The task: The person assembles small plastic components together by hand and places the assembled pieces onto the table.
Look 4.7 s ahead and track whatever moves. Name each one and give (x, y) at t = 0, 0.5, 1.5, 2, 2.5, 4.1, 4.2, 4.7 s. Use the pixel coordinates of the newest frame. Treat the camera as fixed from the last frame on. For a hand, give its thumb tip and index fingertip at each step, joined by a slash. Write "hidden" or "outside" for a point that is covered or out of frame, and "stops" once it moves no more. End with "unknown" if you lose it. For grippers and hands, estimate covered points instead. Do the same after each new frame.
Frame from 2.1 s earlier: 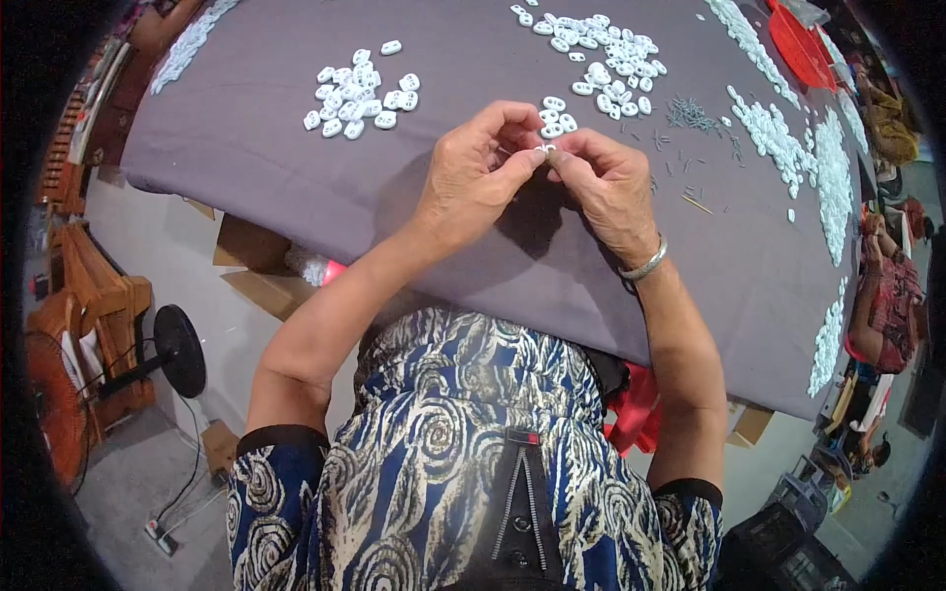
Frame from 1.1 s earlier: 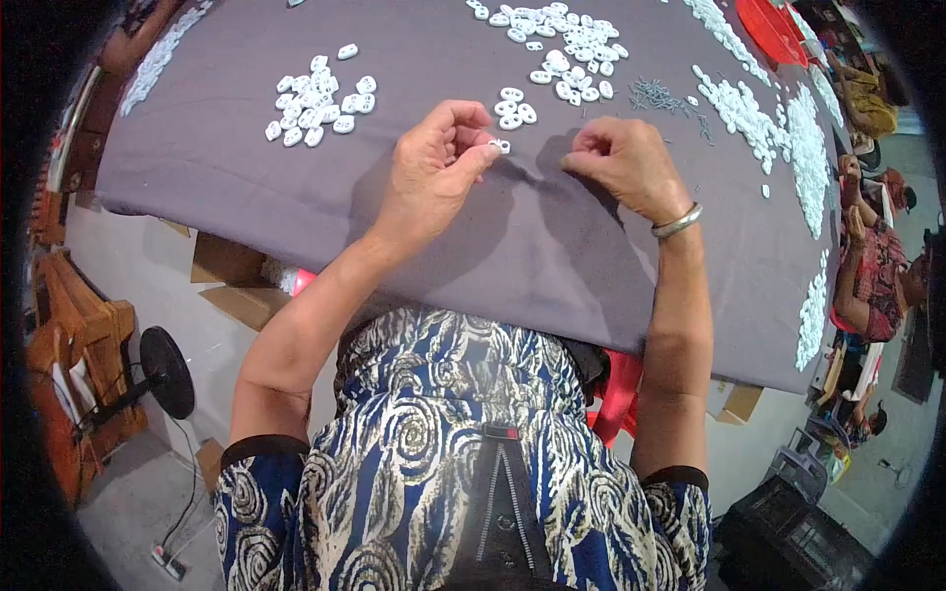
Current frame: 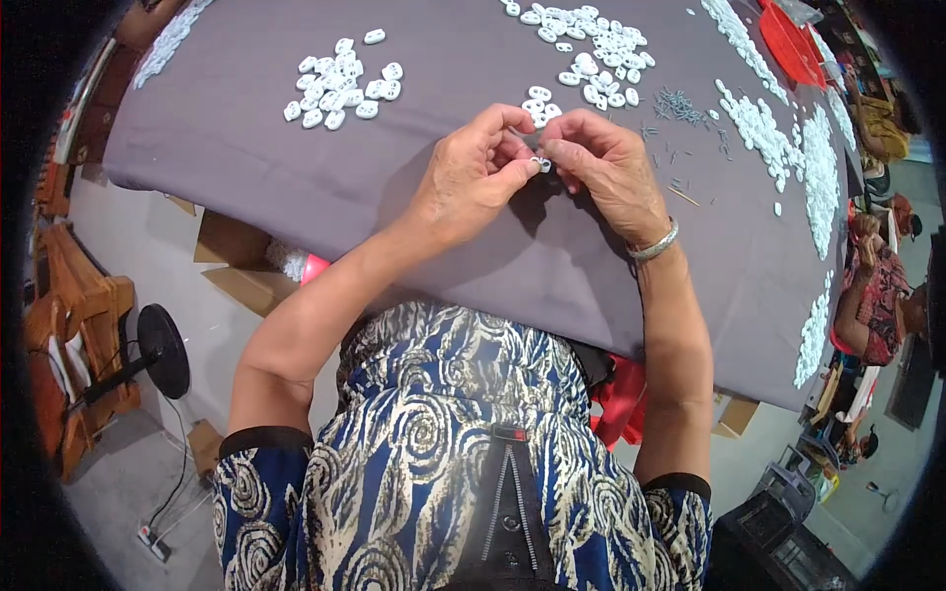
left hand: (530, 165)/(532, 132) (531, 166)/(530, 134) (524, 154)/(513, 130) (522, 153)/(515, 131) (523, 158)/(519, 127) (522, 151)/(513, 127) (521, 154)/(514, 124) (524, 153)/(520, 129)

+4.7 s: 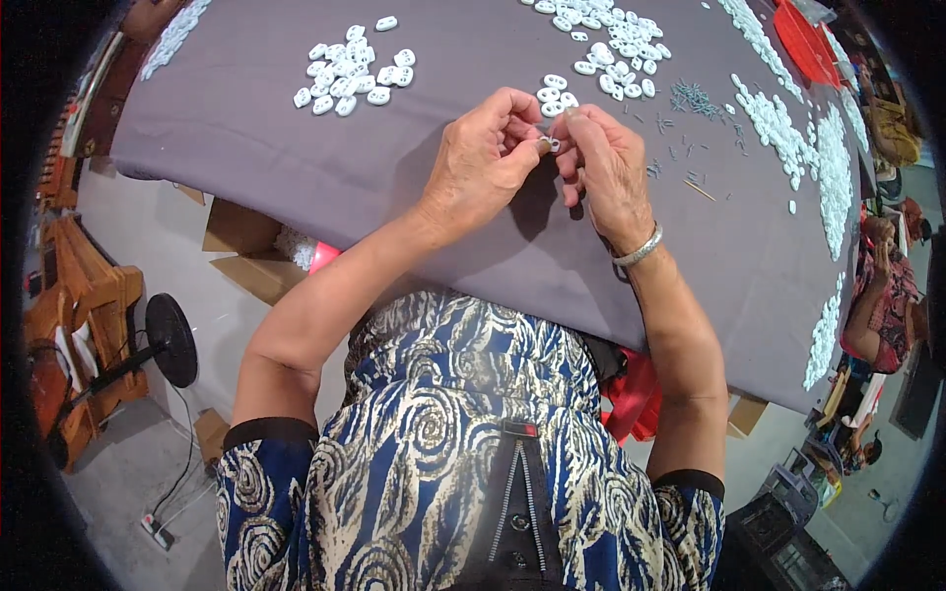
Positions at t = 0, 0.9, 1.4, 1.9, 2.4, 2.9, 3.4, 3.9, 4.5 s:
right hand: (569, 115)/(556, 140) (578, 125)/(586, 120) (577, 130)/(567, 130) (570, 131)/(566, 139) (566, 137)/(565, 144) (565, 140)/(566, 142) (567, 139)/(567, 146) (560, 140)/(570, 141) (575, 125)/(565, 133)

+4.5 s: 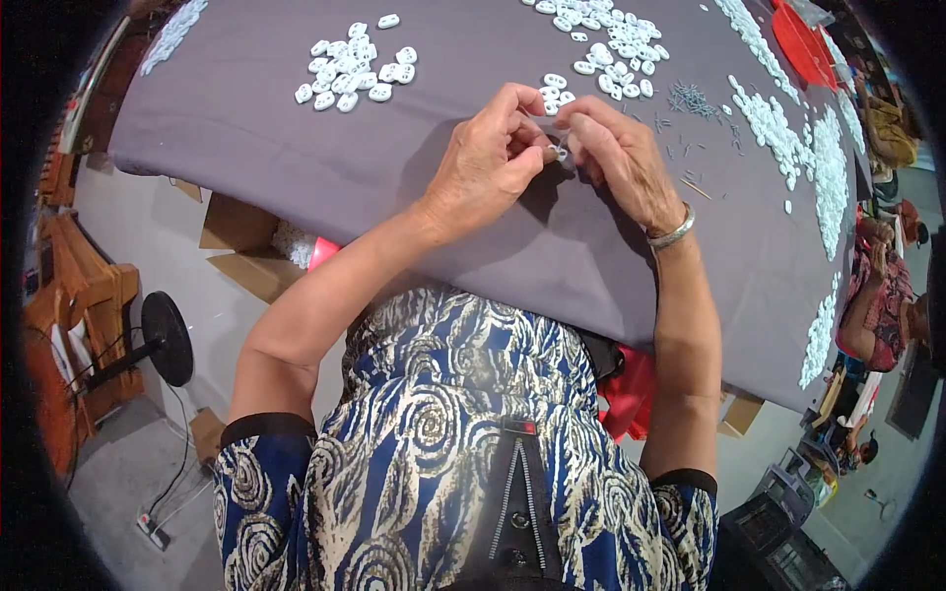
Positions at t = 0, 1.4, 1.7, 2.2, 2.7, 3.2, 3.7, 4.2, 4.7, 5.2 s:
small white plastic insert: (557, 152) (542, 127) (543, 134) (552, 149) stops
white oval plastic shell: (566, 98) (568, 102) (568, 108) (568, 120) (562, 128) stops
tiny metal spring: (560, 143) (541, 119) (546, 123) (554, 139) stops
left hand: (544, 151)/(540, 109) (530, 128)/(523, 95) (534, 132)/(527, 102) (541, 146)/(540, 108) (542, 149)/(546, 108) (542, 148)/(545, 107) (543, 147)/(547, 106) (541, 147)/(542, 113) stops
right hand: (576, 124)/(565, 132) (581, 113)/(573, 94) (602, 109)/(593, 92) (578, 117)/(571, 112) (569, 122)/(563, 120) stops

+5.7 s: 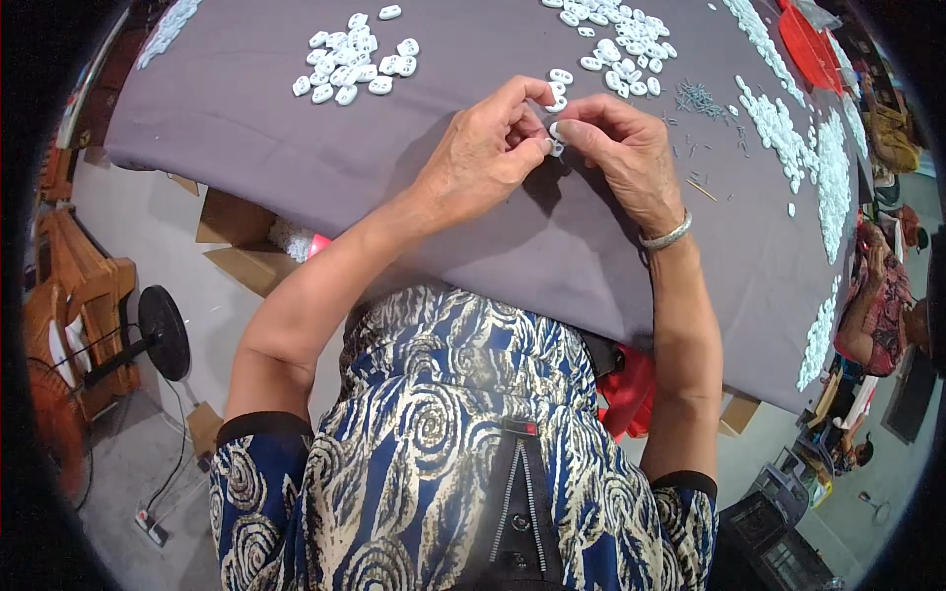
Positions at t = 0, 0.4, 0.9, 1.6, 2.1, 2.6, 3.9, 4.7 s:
small white plastic insert: (554, 148) (553, 145) (551, 140) (557, 149) (562, 153) (521, 171) hidden hidden
white oval plastic shell: (557, 130) (549, 127) (560, 134) (560, 147) (568, 152) (527, 169) (500, 147) (502, 153)
left hand: (542, 143)/(547, 109) (537, 137)/(537, 103) (546, 130)/(544, 105) (555, 140)/(554, 112) (558, 136)/(569, 114) (506, 116)/(576, 148) (493, 95)/(527, 125) (502, 149)/(503, 136)
right hand: (567, 124)/(561, 122) (555, 132)/(556, 123) (555, 149)/(557, 118) (536, 161)/(555, 137) (534, 166)/(563, 151) (496, 184)/(523, 166) (495, 161)/(511, 156) (508, 167)/(524, 155)

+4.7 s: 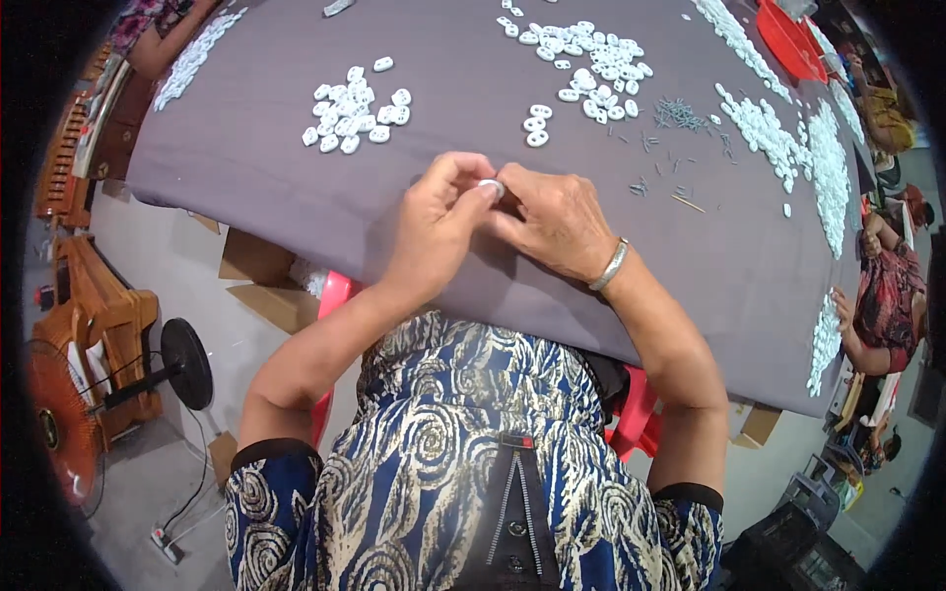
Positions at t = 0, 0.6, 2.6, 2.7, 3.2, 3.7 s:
small white plastic insert: hidden hidden (553, 181) (552, 184) (545, 200) (545, 200)
white oval plastic shell: hidden hidden (558, 199) (558, 199) (558, 199) (579, 170)
left hand: (489, 185)/(490, 172) (444, 112)/(440, 94) (521, 150)/(526, 141) (521, 150)/(526, 141) (526, 147)/(527, 139) (525, 155)/(528, 146)
right hand: (498, 201)/(511, 188) (657, 136)/(661, 134) (572, 171)/(580, 161) (565, 175)/(573, 165) (567, 174)/(586, 165) (581, 177)/(591, 162)

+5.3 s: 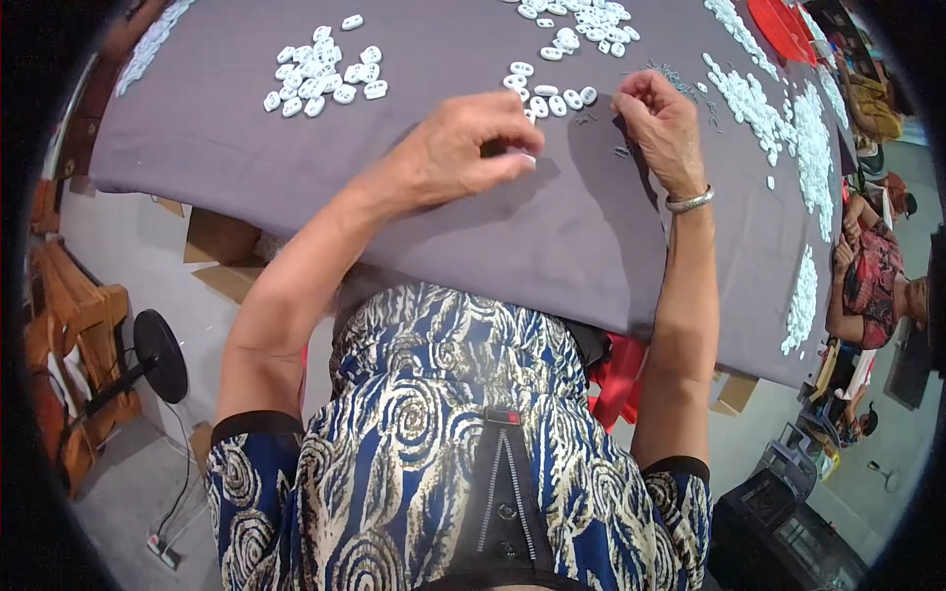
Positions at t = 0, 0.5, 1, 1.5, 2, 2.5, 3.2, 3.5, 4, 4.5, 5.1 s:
small white plastic insert: (528, 160) (528, 140) (527, 120) (528, 110) (536, 112) (532, 118) (537, 132) (539, 134) (535, 131) (540, 133) (511, 112)
left hand: (517, 153)/(524, 139) (522, 165)/(523, 153) (522, 109)/(536, 108) (521, 104)/(524, 98) (523, 110)/(531, 104) (522, 121)/(530, 101) (528, 135)/(524, 88) (529, 135)/(524, 88) (525, 131)/(513, 95) (525, 131)/(514, 97) (508, 117)/(495, 78)
right hand: (618, 94)/(615, 95) (602, 98)/(600, 96) (546, 131)/(546, 126) (528, 122)/(528, 118) (546, 115)/(541, 114) (541, 123)/(539, 118) (555, 114)/(544, 105) (550, 118)/(540, 102) (550, 120)/(540, 103) (557, 112)/(540, 104) (610, 91)/(605, 86)

